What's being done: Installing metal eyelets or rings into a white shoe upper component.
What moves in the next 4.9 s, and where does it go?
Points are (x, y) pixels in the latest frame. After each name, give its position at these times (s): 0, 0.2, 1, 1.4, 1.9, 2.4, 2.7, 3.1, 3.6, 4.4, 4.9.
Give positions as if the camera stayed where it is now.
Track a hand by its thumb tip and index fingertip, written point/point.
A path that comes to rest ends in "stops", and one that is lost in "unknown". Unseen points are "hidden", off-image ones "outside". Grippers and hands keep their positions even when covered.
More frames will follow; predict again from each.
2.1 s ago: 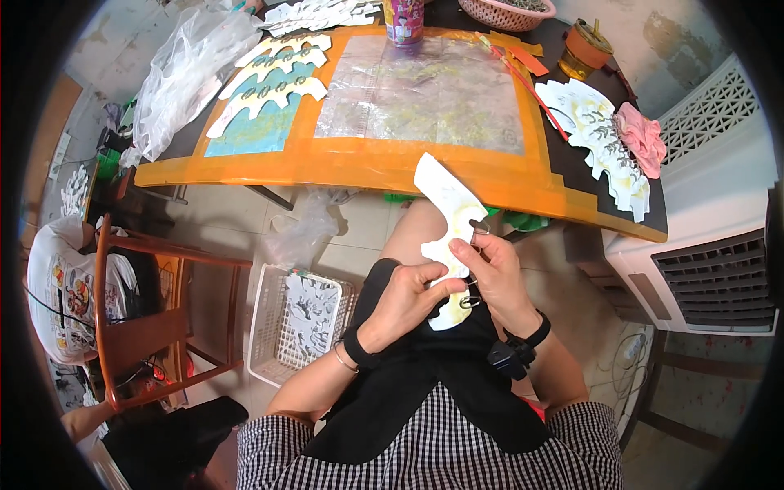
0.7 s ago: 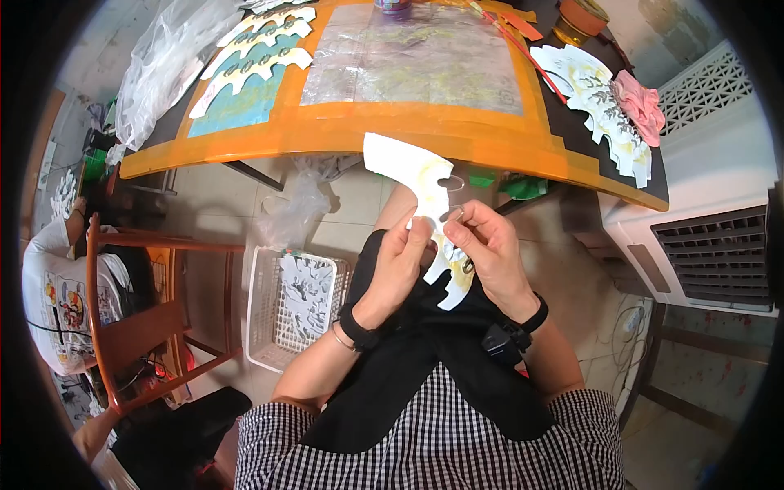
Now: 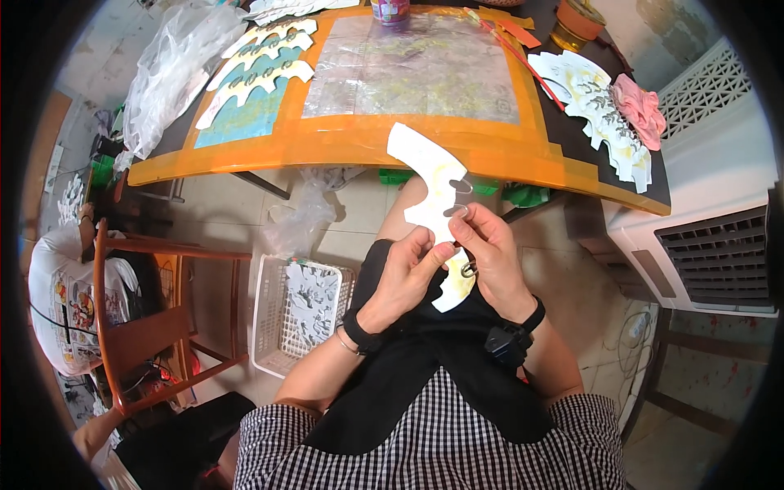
white shoe upper piece with metal rings: (439, 214) (429, 214) (418, 220) (409, 219) (399, 216) (392, 207) (400, 124) (387, 121) stops
left hand: (451, 246)/(443, 254) (443, 236)/(440, 244) (444, 252)/(430, 234) (439, 248)/(421, 220) (424, 238)/(387, 208) (420, 232)/(364, 201) (443, 172)/(373, 122) (429, 161)/(417, 142) (446, 148)/(444, 112) (444, 145)/(443, 139) (444, 145)/(439, 140)
right hand: (453, 220)/(447, 222) (459, 217)/(447, 218) (443, 233)/(449, 230) (434, 231)/(440, 224) (438, 215)/(428, 213) (435, 229)/(437, 215) (446, 146)/(447, 135) (454, 140)/(458, 135) (456, 139)/(458, 134) (465, 148)/(461, 134) (468, 147)/(464, 134)

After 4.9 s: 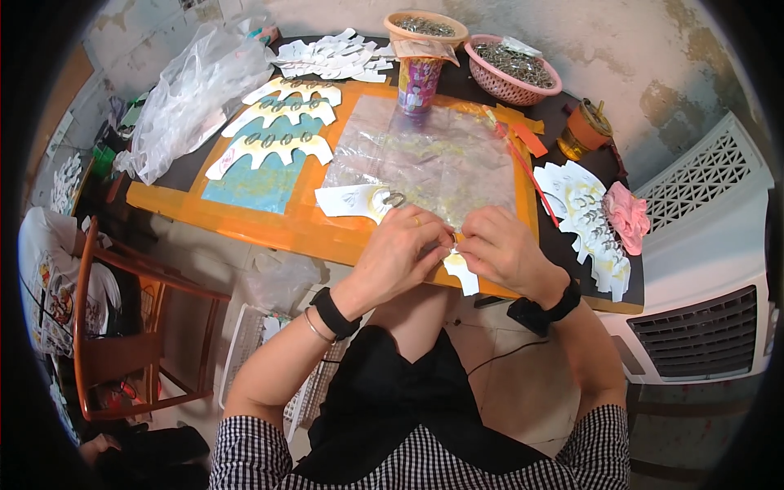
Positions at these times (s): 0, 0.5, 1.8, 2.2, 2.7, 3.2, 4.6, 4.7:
left hand: (446, 252)/(442, 246) (445, 255)/(446, 248) (442, 275)/(455, 258) (435, 266)/(453, 247) (442, 243)/(454, 222) (426, 253)/(437, 237) (432, 251)/(440, 242) (433, 253)/(441, 243)
right hand: (467, 256)/(466, 246) (477, 260)/(471, 249) (492, 254)/(469, 240) (480, 259)/(463, 236) (482, 264)/(472, 246) (476, 272)/(455, 254) (470, 271)/(455, 248) (467, 270)/(455, 249)

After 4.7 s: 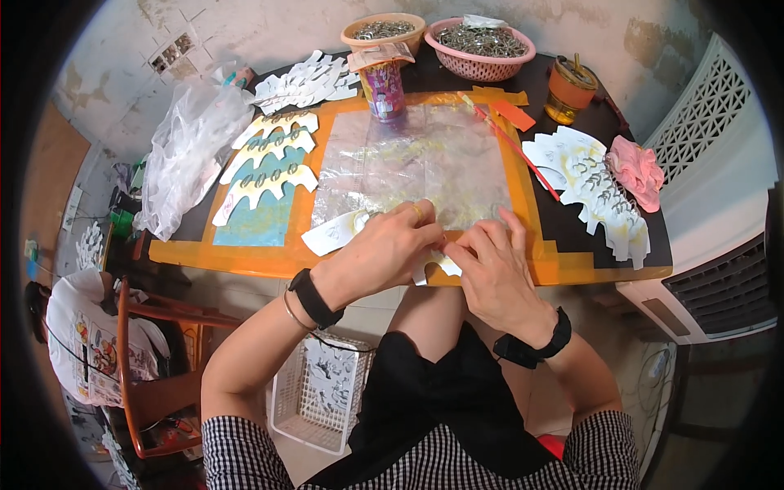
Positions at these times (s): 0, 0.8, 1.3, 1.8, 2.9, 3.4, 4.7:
white shoe upper piece with metal rings: (382, 240) (386, 241) (386, 241) (387, 240) (385, 240) (384, 243) (393, 252)
left hand: (430, 255)/(436, 244) (403, 274)/(427, 252) (415, 279)/(430, 263) (432, 268)/(438, 254) (443, 256)/(437, 247) (433, 265)/(438, 257) (427, 320)/(411, 295)
right hand: (467, 265)/(451, 247) (466, 268)/(450, 249) (475, 264)/(453, 246) (468, 257)/(459, 245) (457, 251)/(460, 248) (465, 259)/(459, 256) (462, 295)/(460, 266)

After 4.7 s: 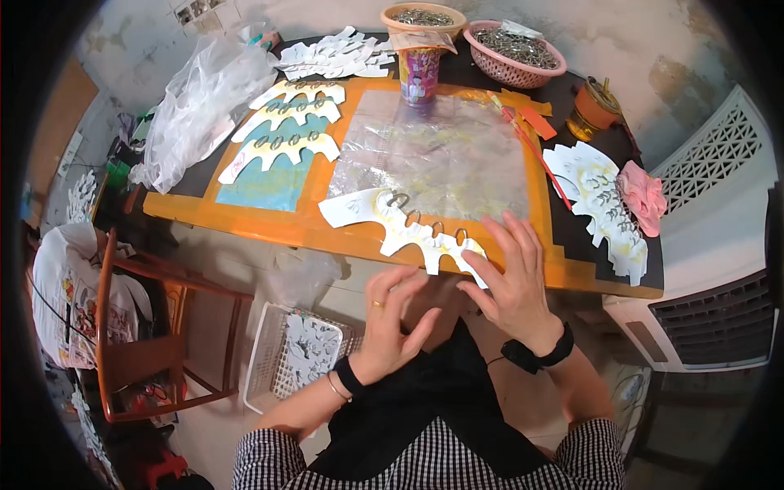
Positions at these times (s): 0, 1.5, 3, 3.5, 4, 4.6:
white shoe upper piece with metal rings: (407, 234) (441, 314) (443, 322) (438, 314) (445, 317) (442, 320)
left hand: (431, 307)/(421, 279) (457, 357)/(452, 344) (448, 353)/(438, 346) (443, 331)/(447, 325) (437, 323)/(450, 331) (440, 342)/(435, 346)
right hand: (468, 286)/(473, 256) (478, 348)/(459, 344) (460, 332)/(457, 342) (454, 341)/(453, 342) (448, 352)/(457, 347) (448, 359)/(454, 350)

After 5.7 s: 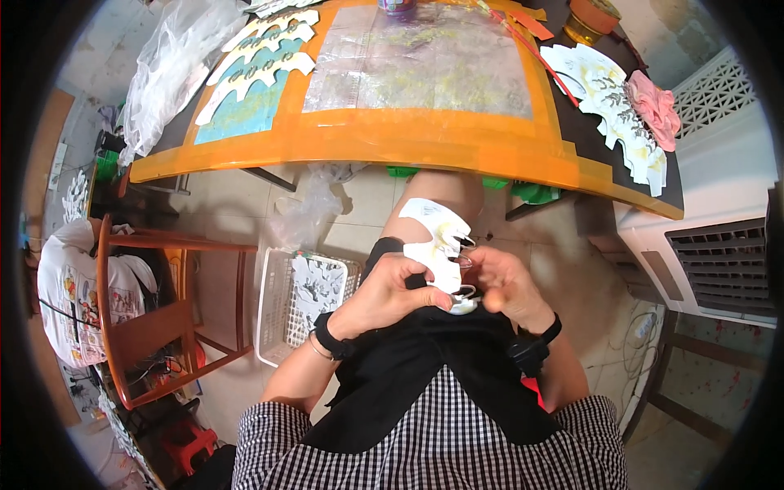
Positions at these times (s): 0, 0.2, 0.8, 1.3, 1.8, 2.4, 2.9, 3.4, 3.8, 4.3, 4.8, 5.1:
white shoe upper piece with metal rings: (439, 257) (445, 256) (450, 237) (440, 248) (428, 248) (433, 234) (420, 233) (411, 228) (435, 236) (443, 243) (451, 241) (438, 232)
left hand: (451, 299)/(442, 292) (455, 305)/(439, 288) (452, 245)/(454, 237) (448, 230)/(427, 191) (439, 235)/(418, 181) (441, 269)/(454, 229) (431, 261)/(435, 216) (429, 258)/(428, 213) (442, 270)/(417, 196) (434, 290)/(413, 198) (464, 262)/(471, 257) (455, 246)/(465, 240)
right hand: (479, 299)/(460, 273) (480, 277)/(454, 252) (458, 255)/(457, 256) (473, 249)/(472, 239) (463, 259)/(446, 250) (461, 248)/(458, 242) (453, 253)/(443, 243) (462, 270)/(437, 258) (467, 215)/(456, 222) (476, 201)/(479, 228) (477, 205)/(466, 240) (546, 194)/(480, 233)

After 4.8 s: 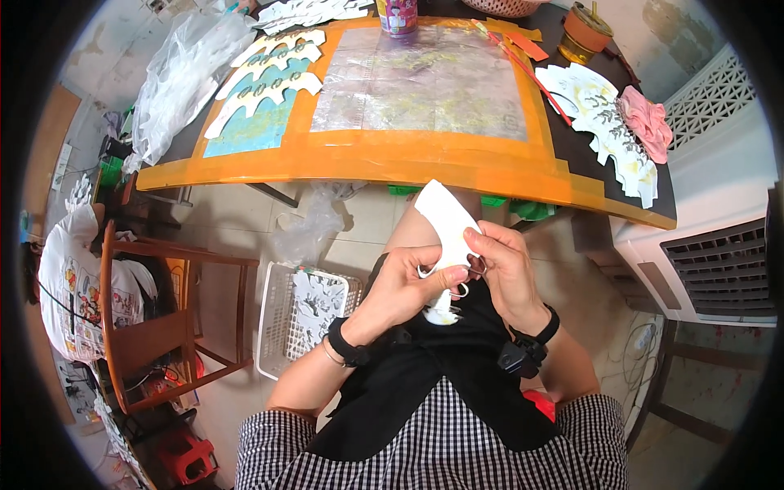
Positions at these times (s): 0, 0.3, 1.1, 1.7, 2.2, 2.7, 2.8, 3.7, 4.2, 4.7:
white shoe upper piece with metal rings: (451, 255) (438, 246) (441, 260) (440, 273) (421, 253) (398, 239) (399, 240) (407, 258) (418, 259) (411, 257)
left hand: (463, 275)/(470, 271) (454, 260)/(464, 254) (434, 233)/(442, 240) (438, 261)/(441, 248) (432, 261)/(438, 250) (408, 240)/(424, 240) (407, 238)/(424, 239) (429, 265)/(437, 260) (446, 281)/(438, 248) (431, 275)/(432, 250)
right hand: (475, 221)/(465, 254) (540, 210)/(478, 247) (480, 249)/(449, 257) (453, 280)/(454, 261) (439, 289)/(445, 285) (437, 275)/(434, 270) (445, 270)/(440, 268) (500, 240)/(453, 277) (460, 270)/(460, 272) (459, 278)/(463, 277)

